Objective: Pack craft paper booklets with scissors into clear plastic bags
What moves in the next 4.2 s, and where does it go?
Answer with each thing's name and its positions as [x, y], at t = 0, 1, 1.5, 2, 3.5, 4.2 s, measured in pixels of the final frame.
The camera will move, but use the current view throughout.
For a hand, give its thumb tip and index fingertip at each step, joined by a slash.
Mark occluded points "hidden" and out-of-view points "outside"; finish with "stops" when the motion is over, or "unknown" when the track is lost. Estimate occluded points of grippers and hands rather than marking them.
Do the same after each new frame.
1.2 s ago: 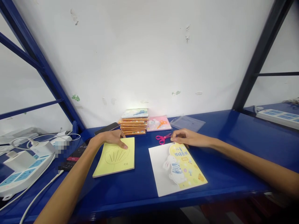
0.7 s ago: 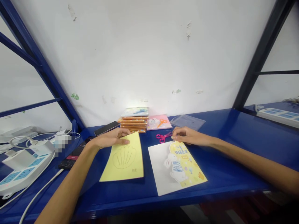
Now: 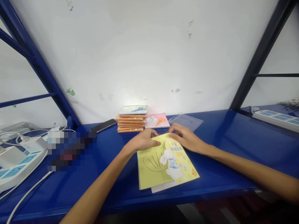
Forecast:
yellow craft paper stack: [161, 162] [147, 147] [147, 149] [146, 147] [103, 129] [97, 127]
yellow rabbit cover card: [178, 162] [157, 148] [158, 149] [157, 147] [120, 124] [116, 122]
clear plastic bag: [187, 122] [187, 122] [187, 122] [185, 122] [169, 135] [166, 138]
left hand: [161, 144]/[160, 140] [144, 143]/[135, 133] [151, 152]/[143, 142] [152, 151]/[146, 144] [105, 131]/[100, 122] [100, 128]/[94, 120]
right hand: [169, 134]/[170, 136] [154, 145]/[150, 138] [168, 136]/[152, 137] [189, 118]/[196, 119] [151, 100]/[147, 104] [149, 102]/[148, 108]

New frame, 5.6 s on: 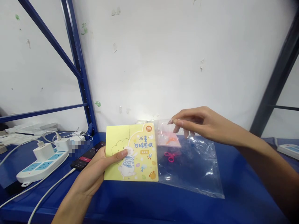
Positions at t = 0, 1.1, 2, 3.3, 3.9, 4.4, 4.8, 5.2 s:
yellow craft paper stack: [131, 152] [141, 156] [144, 152] [148, 162] [154, 164] [156, 166] stops
yellow rabbit cover card: [142, 156] [148, 144] [147, 160] [148, 169] [154, 171] [156, 173] stops
clear plastic bag: [189, 159] [169, 140] [144, 148] [148, 160] [154, 163] [155, 165] stops
pink scissors: [171, 156] [171, 156] [171, 156] [165, 124] [163, 128] [158, 137] [158, 135] [149, 149]
left hand: [131, 149]/[131, 140] [135, 152]/[137, 148] [131, 140]/[131, 133] [138, 143]/[139, 146] [145, 147]/[144, 150] [148, 151]/[148, 150] [148, 153]/[147, 151] [149, 151]/[149, 146]
right hand: [175, 125]/[168, 127] [161, 146]/[158, 148] [156, 138]/[149, 132] [171, 133]/[167, 131] [163, 141]/[163, 143] [154, 151]/[153, 149] [153, 149]/[152, 142] [150, 155]/[147, 143]

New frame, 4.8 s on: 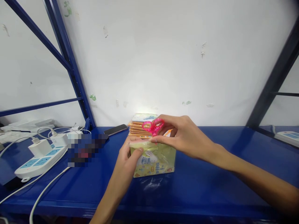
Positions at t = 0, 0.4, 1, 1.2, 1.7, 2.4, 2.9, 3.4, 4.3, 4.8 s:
yellow craft paper stack: [153, 159] [153, 159] [152, 160] [152, 160] [152, 160] [152, 158] [151, 160] [160, 177] stops
yellow rabbit cover card: [153, 165] [153, 166] [153, 166] [153, 166] [152, 166] [152, 166] [152, 170] [162, 187] stops
clear plastic bag: [153, 158] [153, 159] [153, 160] [152, 160] [153, 160] [152, 158] [152, 159] [160, 176] [161, 178] [161, 179]
pink scissors: [154, 127] [146, 141] [144, 142] [146, 142] [148, 144] [156, 163] [155, 165] [163, 177] stops
left hand: [145, 146]/[145, 144] [146, 143]/[146, 139] [145, 143]/[146, 141] [144, 143]/[146, 141] [144, 143]/[145, 141] [142, 143]/[144, 139] [143, 143]/[140, 140] [143, 154]/[142, 159] [150, 157]/[154, 154] [151, 161]/[158, 159]
right hand: [150, 141]/[148, 134] [147, 147]/[144, 136] [151, 143]/[151, 146] [153, 139]/[149, 140] [152, 141]/[144, 129] [154, 143]/[155, 142] [165, 137]/[161, 138] [167, 146]/[167, 150] [169, 152]/[162, 152] [168, 153]/[163, 157]

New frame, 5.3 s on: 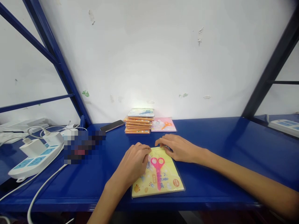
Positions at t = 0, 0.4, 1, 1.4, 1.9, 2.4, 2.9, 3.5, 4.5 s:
yellow craft paper stack: [156, 171] [156, 171] [156, 171] [156, 171] [157, 177] [163, 144] [166, 119] [158, 122] [158, 122]
yellow rabbit cover card: [157, 180] [157, 180] [157, 180] [157, 180] [159, 187] [168, 149] [167, 120] [160, 124] [160, 124]
clear plastic bag: [156, 171] [157, 171] [157, 171] [156, 171] [157, 177] [163, 144] [166, 119] [158, 122] [158, 122]
pink scissors: [158, 169] [158, 169] [158, 169] [158, 169] [161, 174] [167, 139] [169, 118] [163, 122] [163, 122]
green craft paper stack: [141, 113] [141, 113] [141, 113] [141, 113] [141, 113] [141, 113] [141, 113] [141, 113] [154, 148]
pale blue illustrated cover card: [145, 112] [145, 112] [145, 112] [145, 112] [145, 112] [145, 112] [145, 112] [145, 112] [158, 153]
blue scissors: [146, 111] [146, 111] [146, 111] [146, 111] [146, 111] [146, 111] [146, 111] [146, 111] [163, 140]
clear plastic bag: [141, 113] [141, 113] [141, 113] [141, 113] [141, 113] [141, 113] [141, 113] [141, 113] [154, 148]
left hand: [146, 155]/[153, 155] [143, 156]/[155, 153] [142, 156]/[152, 154] [138, 149]/[140, 148] [141, 152]/[139, 155] [133, 133]/[131, 132] [126, 134]/[125, 136] [121, 138]/[124, 137] [130, 138]/[132, 140]
right hand: [166, 148]/[156, 145] [167, 147]/[157, 149] [166, 147]/[159, 151] [168, 140]/[166, 145] [161, 152]/[164, 150] [175, 134]/[168, 134] [174, 117]/[175, 123] [152, 109]/[154, 119] [162, 132]/[160, 134]

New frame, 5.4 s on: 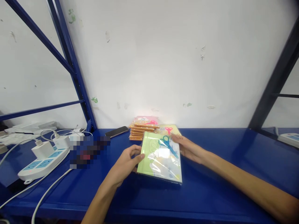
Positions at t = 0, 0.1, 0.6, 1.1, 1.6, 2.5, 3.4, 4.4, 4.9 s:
green craft paper stack: [160, 157] [157, 152] [146, 147] [149, 149] [154, 152] [158, 151] [176, 171] stops
pale blue illustrated cover card: [166, 160] [164, 155] [153, 149] [156, 151] [161, 155] [192, 139] [212, 148] stops
blue scissors: [167, 144] [163, 142] [152, 139] [156, 143] [165, 144] hidden [170, 147] hidden hidden
clear plastic bag: [161, 157] [160, 153] [177, 140] [205, 135] stops
pink craft paper stack: [145, 121] [145, 121] [145, 121] [145, 121] [145, 121] [145, 121] [145, 121] [171, 158] [171, 157]
orange rabbit cover card: [148, 121] [148, 121] [148, 121] [148, 121] [148, 121] [148, 121] [148, 121] [182, 161] [182, 160]
pink scissors: [152, 122] [152, 122] [152, 122] [152, 122] [152, 122] [152, 122] [152, 122] [181, 145] [181, 144]
clear plastic bag: [145, 121] [145, 121] [145, 121] [145, 121] [145, 121] [145, 121] [145, 121] [172, 158] [171, 157]
left hand: [148, 153]/[146, 153] [146, 150]/[142, 149] [135, 148]/[131, 147] [135, 150]/[133, 146] [142, 150]/[138, 149] [144, 153]/[143, 148] [142, 150]/[143, 157] [146, 150]/[144, 136] [150, 152]/[151, 161]
right hand: [170, 135]/[164, 138] [168, 139]/[162, 140] [178, 127]/[175, 128] [205, 122]/[209, 125] [167, 148]/[177, 158] [189, 124]/[185, 130] [169, 127]/[173, 138] [180, 134]/[179, 139] [179, 133]/[175, 138]

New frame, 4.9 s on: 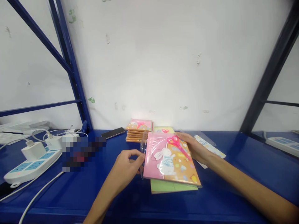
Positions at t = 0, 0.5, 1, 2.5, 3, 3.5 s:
pink craft paper stack: [168, 159] [162, 156] [149, 150] [145, 147] [157, 156] [122, 153]
orange rabbit cover card: [178, 162] [171, 158] [158, 151] [156, 144] [181, 140] [204, 137]
pink scissors: [178, 146] [171, 144] [157, 138] [170, 144] stops
clear plastic bag: [168, 159] [163, 156] [176, 143] [197, 137] [197, 137] hidden
left hand: [148, 153]/[148, 163] [149, 152]/[149, 157] [139, 150]/[142, 145] [137, 149]/[138, 139] [148, 156]/[150, 150] [117, 151]/[115, 145]
right hand: [176, 135]/[172, 141] [171, 138]/[167, 146] [177, 134]/[174, 135] [176, 136]/[174, 137] unknown

